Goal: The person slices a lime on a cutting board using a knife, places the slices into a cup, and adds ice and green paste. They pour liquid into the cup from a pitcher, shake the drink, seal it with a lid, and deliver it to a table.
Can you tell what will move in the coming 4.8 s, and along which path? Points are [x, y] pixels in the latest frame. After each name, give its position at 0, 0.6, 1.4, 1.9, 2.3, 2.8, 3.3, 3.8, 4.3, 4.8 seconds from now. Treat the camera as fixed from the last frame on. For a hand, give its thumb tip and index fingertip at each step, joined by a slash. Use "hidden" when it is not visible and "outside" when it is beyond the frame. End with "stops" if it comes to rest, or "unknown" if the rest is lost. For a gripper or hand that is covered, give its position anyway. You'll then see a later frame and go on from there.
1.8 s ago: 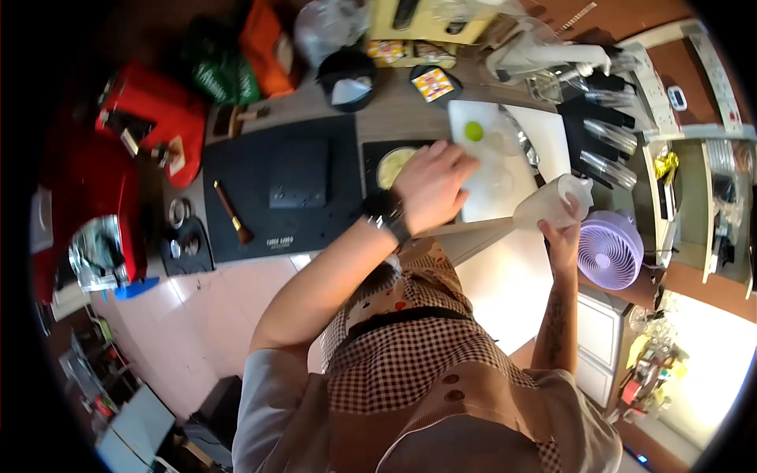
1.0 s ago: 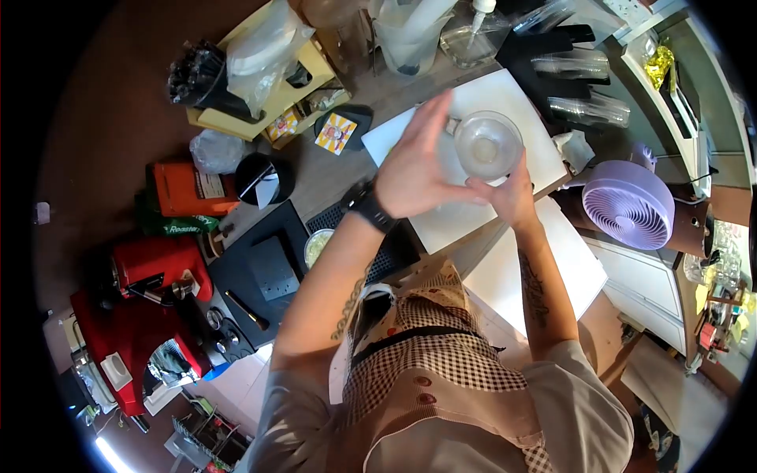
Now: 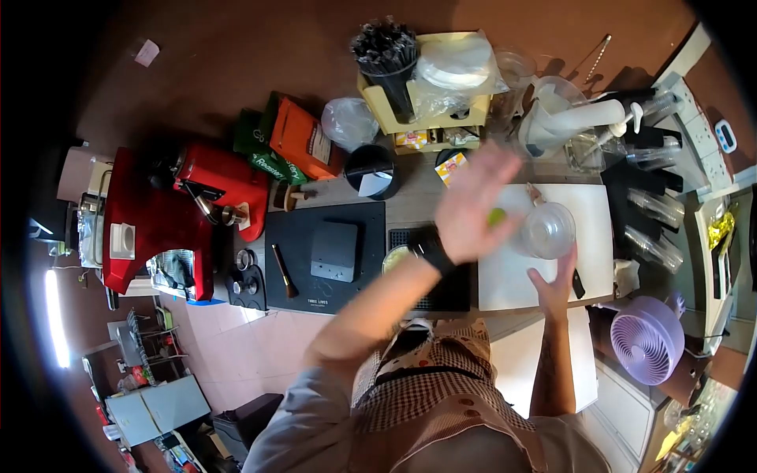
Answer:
round white sealing paper: hidden [436, 93] [325, 319] [316, 327] [316, 329] [319, 332] [318, 326] [317, 325] [324, 325] [322, 329]
clear plastic bag of lids: [349, 123] [349, 123] [342, 124] [345, 124] [345, 123] [341, 126] [344, 125] [335, 130] [340, 130] [341, 126]
left hand: [519, 215]/[516, 161] [432, 123]/[446, 109] [305, 322]/[306, 319] [301, 328]/[302, 325] [301, 331]/[302, 326] [304, 332]/[306, 329] [304, 327]/[305, 322] [303, 324]/[305, 318] [309, 322]/[312, 319] [309, 328]/[311, 323]
right hand: [536, 268]/[567, 237] [532, 287]/[557, 260] [326, 126]/[344, 104] [334, 122]/[347, 101] [345, 115]/[346, 89] [347, 129]/[332, 104] [343, 119]/[334, 109] [324, 117]/[323, 97] [331, 144]/[340, 130] [335, 136]/[336, 121]

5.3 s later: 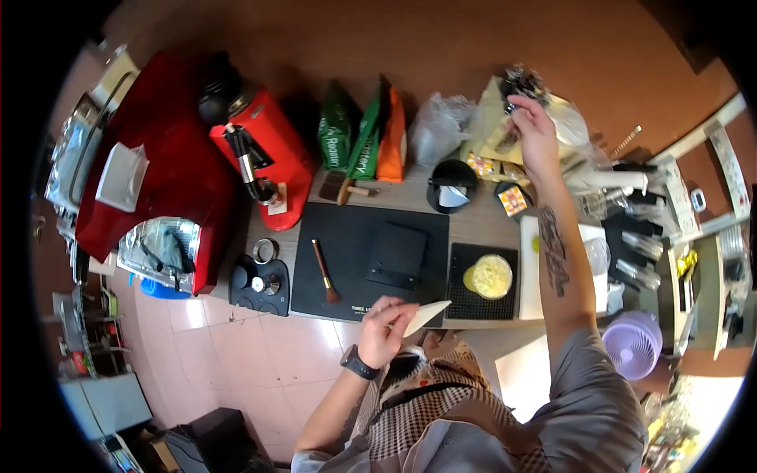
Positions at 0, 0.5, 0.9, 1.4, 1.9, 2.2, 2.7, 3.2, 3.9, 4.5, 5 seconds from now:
plastic cup of yellow-green iced drink: [488, 277] [488, 277] [488, 277] [488, 277] [488, 277] [488, 277] [478, 280] [497, 291] [572, 449] outside outside
round white sealing paper: [426, 315] [492, 294] [490, 276] [485, 277] [482, 277] [478, 276] [478, 279] [490, 291] [562, 440] outside outside
clear plastic cup lid: [511, 124] [503, 375] [515, 294] [491, 277] [487, 276] [482, 274] [480, 278] [490, 291] [562, 440] outside outside
left hand: [409, 314]/[415, 305] [483, 274]/[478, 272] [479, 261]/[477, 259] [469, 263]/[470, 264] [457, 257]/[470, 266] [446, 266]/[462, 271] [471, 296]/[460, 266] [501, 304]/[489, 277] [547, 450]/[564, 449] outside outside
right hand: [510, 113]/[505, 101] [494, 388]/[488, 365] [506, 313]/[515, 272] [493, 296]/[493, 259] [488, 293]/[484, 258] [481, 293]/[467, 270] [470, 293]/[472, 259] [567, 122]/[571, 109] [539, 465]/[564, 456] outside outside

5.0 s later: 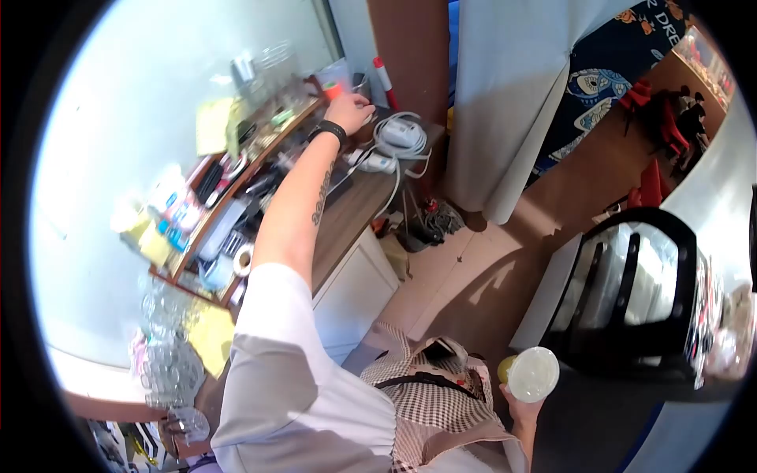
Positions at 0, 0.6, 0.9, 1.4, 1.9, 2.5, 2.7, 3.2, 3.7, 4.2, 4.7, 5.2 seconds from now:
plastic cup of yellow-green iced drink: [530, 374] [610, 136] [617, 100] [630, 88] [611, 63] [585, 55] [576, 55] [558, 56] [500, 67] [492, 72] [514, 93] [527, 102]
round white sealing paper: [533, 374] [609, 137] [617, 99] [629, 89] [613, 65] [585, 54] [576, 53] [558, 53] [499, 66] [493, 73] [514, 94] [527, 103]
clear plastic cup lid: [533, 374] [609, 137] [617, 99] [629, 89] [613, 65] [585, 54] [576, 53] [558, 52] [499, 66] [493, 73] [514, 94] [527, 103]
dark elephant-print curtain: [556, 95] [556, 95] [566, 65] [571, 25] [554, 51] [527, 70] [527, 70] [476, 6] [499, 23] stops
wrapped drinking straw: hidden hidden hidden hidden hidden hidden hidden hidden hidden hidden [358, 47] [445, 64]
left hand: [374, 108]/[365, 105] [479, 32]/[472, 21] [613, 106]/[616, 103] [605, 58]/[604, 55] [580, 70]/[577, 68] [577, 83]/[576, 82] [578, 77]/[591, 84] [528, 15]/[499, 8] [498, 28]/[493, 34] [340, 62]/[336, 69] [354, 46]/[352, 43] [424, 11]/[430, 2]
right hand: [499, 386]/[526, 365] [596, 143]/[602, 132] [611, 101]/[619, 99] [626, 91]/[627, 89] [608, 67]/[607, 64] [588, 60]/[578, 54] [582, 63]/[572, 56] [569, 63]/[551, 57] [512, 74]/[492, 67] [496, 84]/[483, 75] [513, 107]/[507, 93] [522, 117]/[518, 95]

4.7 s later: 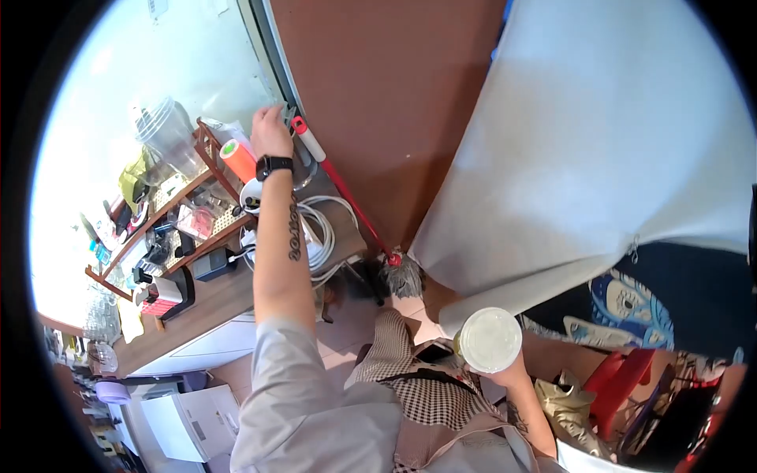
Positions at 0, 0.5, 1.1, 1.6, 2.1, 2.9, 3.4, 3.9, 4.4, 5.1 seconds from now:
plastic cup of yellow-green iced drink: [488, 341] [475, 394] [543, 443] [608, 435] [644, 403] [637, 416] [642, 383] [681, 295] [707, 286] [727, 322]
round white sealing paper: [490, 339] [476, 393] [544, 444] [610, 435] [650, 401] [638, 416] [642, 383] [681, 295] [707, 286] [727, 322]
clear plastic cup lid: [490, 339] [476, 393] [544, 444] [610, 435] [650, 400] [638, 416] [642, 383] [681, 295] [707, 286] [727, 322]
wrapped drinking straw: [287, 116] [364, 266] [501, 471] [580, 462] [618, 427] hidden hidden hidden [706, 299] [726, 328]
small clear plastic cup: hidden hidden hidden hidden hidden hidden outside [690, 377] [703, 330] [712, 358]
left hand: [276, 116]/[279, 104] [323, 134]/[350, 103] [505, 458]/[539, 453] [578, 443]/[604, 446] [627, 409]/[646, 403] [623, 423]/[640, 417] [647, 372]/[638, 386] [683, 283]/[679, 291] [705, 293]/[707, 290] [726, 326]/[727, 324]
right hand: [463, 367]/[483, 325] [443, 411]/[471, 376] outside unknown

